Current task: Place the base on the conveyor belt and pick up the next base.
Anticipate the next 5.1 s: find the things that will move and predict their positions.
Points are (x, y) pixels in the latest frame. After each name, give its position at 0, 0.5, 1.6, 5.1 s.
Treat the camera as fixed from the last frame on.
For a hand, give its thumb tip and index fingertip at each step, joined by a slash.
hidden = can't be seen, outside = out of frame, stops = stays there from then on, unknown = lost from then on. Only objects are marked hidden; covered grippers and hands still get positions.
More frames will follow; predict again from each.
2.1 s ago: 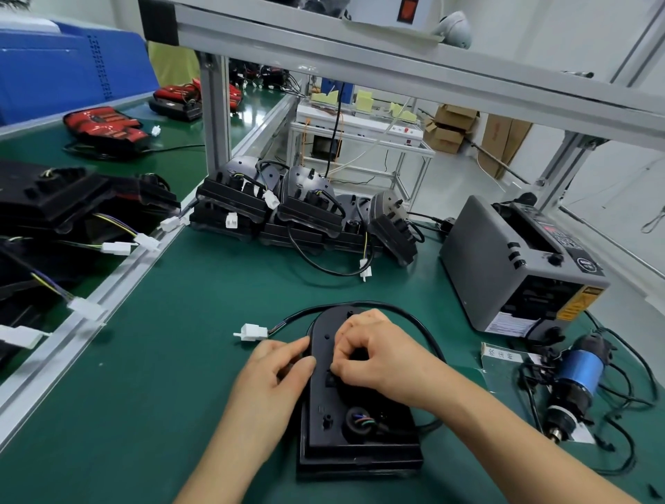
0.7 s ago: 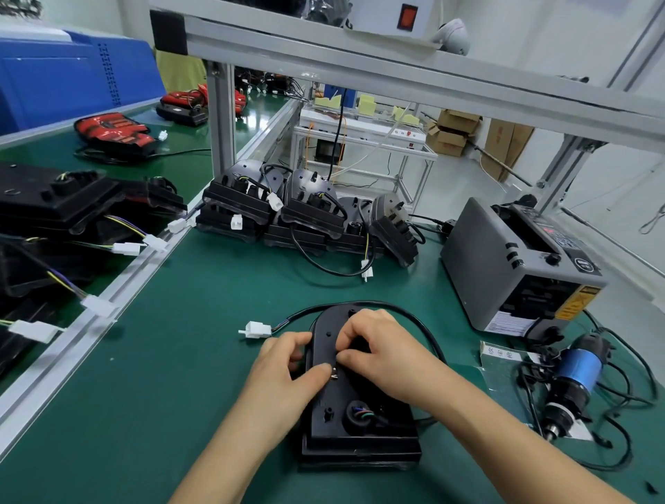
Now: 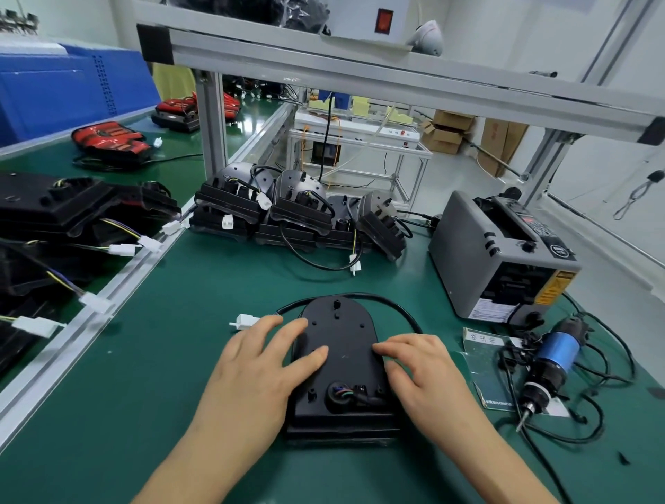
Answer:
black plastic base with cable: (341, 369) (343, 372) (343, 372) outside
left hand: (259, 406)/(312, 359) (295, 337)/(331, 324) (282, 353)/(290, 370) outside
right hand: (384, 354)/(367, 341) (385, 365)/(374, 347) (389, 376)/(396, 382) (375, 369)/(370, 352)

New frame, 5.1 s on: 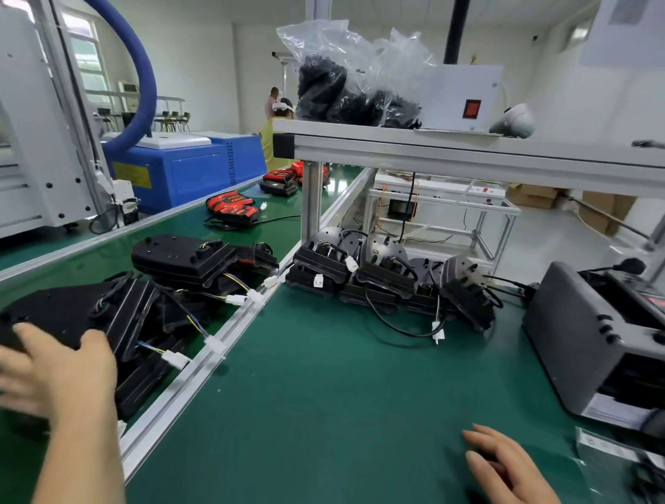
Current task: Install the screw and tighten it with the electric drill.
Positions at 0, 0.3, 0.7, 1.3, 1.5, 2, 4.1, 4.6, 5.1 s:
black plastic base with cable: (384, 266) (384, 266) (392, 267) (412, 250) (428, 250) (436, 364) hidden hidden (454, 472)
left hand: (85, 339)/(54, 334) (253, 267)/(230, 240) (381, 286)/(391, 240) (403, 264)/(413, 231) (421, 268)/(429, 226) (442, 387)/(436, 308) unknown
right hand: (464, 458)/(459, 436) (462, 455)/(465, 420) (487, 431)/(478, 458) (489, 426)/(479, 454) (467, 489)/(476, 464) (490, 450)/(481, 430) (528, 476)/(514, 452) (652, 474)/(637, 469) (625, 441)/(623, 449)

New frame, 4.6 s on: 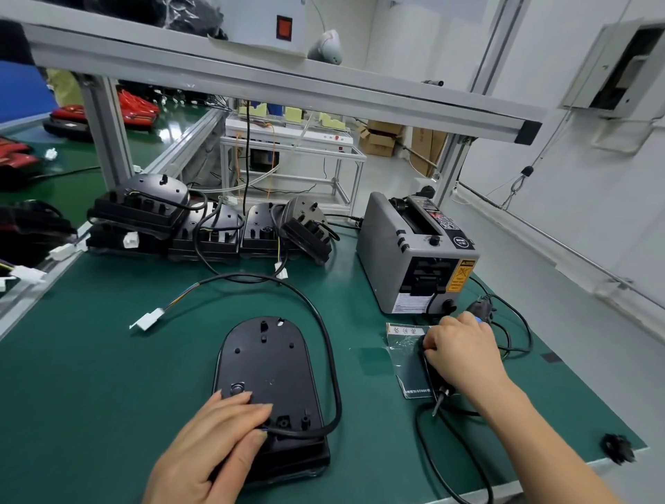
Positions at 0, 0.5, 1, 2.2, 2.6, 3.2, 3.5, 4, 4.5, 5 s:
small black cable clip: hidden hidden (285, 350) (293, 380) (293, 394) (294, 439) (291, 458) (281, 432) (280, 428) hidden
right hand: (429, 340)/(423, 339) (410, 323)/(408, 329) (282, 362)/(279, 362) (291, 393)/(293, 382) (295, 408)/(292, 409) (284, 462)/(289, 444) (295, 476)/(302, 481) (282, 449)/(299, 452) (278, 437)/(297, 432) (285, 427)/(293, 426)

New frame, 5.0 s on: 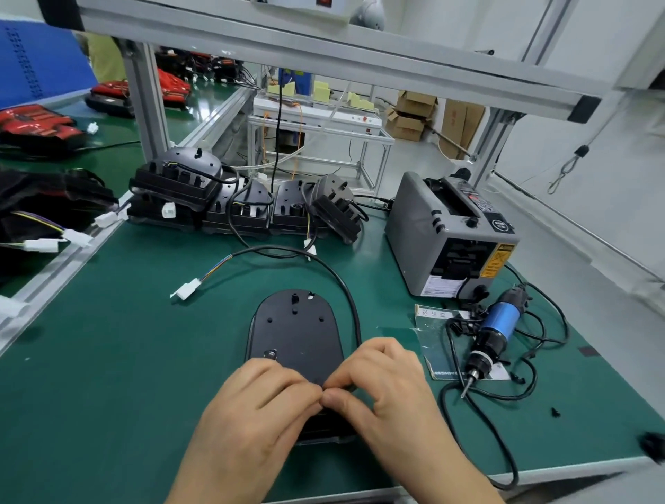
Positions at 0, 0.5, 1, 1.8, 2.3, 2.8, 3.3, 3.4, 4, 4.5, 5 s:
small black screw: hidden hidden hidden (399, 308) (319, 378) (312, 383) (313, 387) (313, 386) hidden hidden hidden
left hand: (319, 393)/(317, 392) (313, 392)/(310, 396) (313, 392)/(311, 396) (312, 391)/(312, 396) (300, 397)/(310, 395) (314, 388)/(321, 404) (315, 420)/(310, 382) (319, 423)/(311, 383) (306, 398)/(307, 388) stops
right hand: (320, 392)/(326, 393) (401, 332)/(392, 330) (457, 307)/(471, 303) (396, 305)/(402, 310) (318, 379)/(322, 381) (311, 383)/(308, 382) (311, 388)/(311, 384) (312, 387)/(313, 385) (317, 384)/(324, 385) (310, 383)/(315, 380) (308, 385)/(311, 381)

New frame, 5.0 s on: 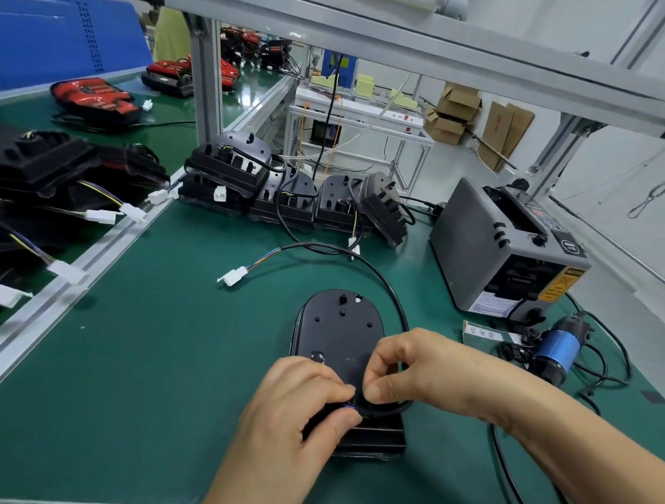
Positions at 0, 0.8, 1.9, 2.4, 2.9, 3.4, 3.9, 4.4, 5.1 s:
blue and black electric drill: (555, 355) (555, 355) (555, 355) (555, 355) (555, 355) (555, 355) (561, 361) (633, 352) (607, 349)
left hand: (358, 409)/(354, 398) (359, 414)/(359, 415) (347, 407)/(362, 405) (357, 406)/(364, 409) (360, 406)/(360, 410) (365, 409)/(365, 415) (365, 408)/(370, 417) stops
right hand: (358, 396)/(363, 393) (352, 397)/(364, 390) (352, 395)/(370, 385) (350, 389)/(362, 393) (352, 379)/(365, 395) (539, 323)/(559, 348) (548, 341)/(562, 367) (624, 326)/(601, 339) (610, 313)/(583, 316)

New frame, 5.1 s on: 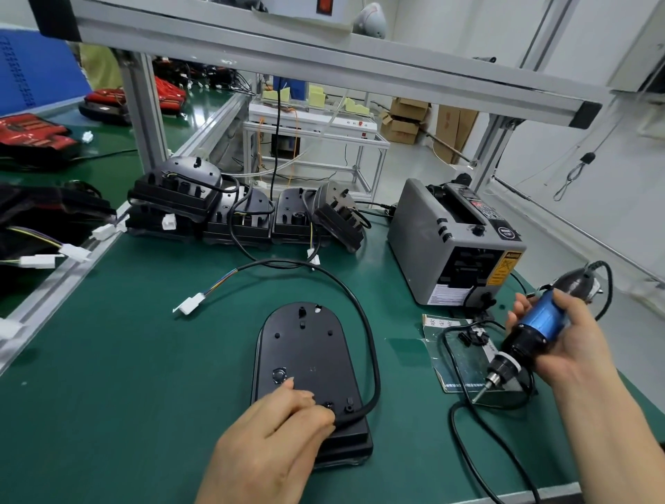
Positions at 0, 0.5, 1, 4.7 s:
blue and black electric drill: (540, 323) (525, 300) (385, 258) (501, 322)
right hand: (544, 289)/(524, 295) (538, 266)/(534, 264) (423, 209)/(414, 205) (490, 298)/(504, 335)

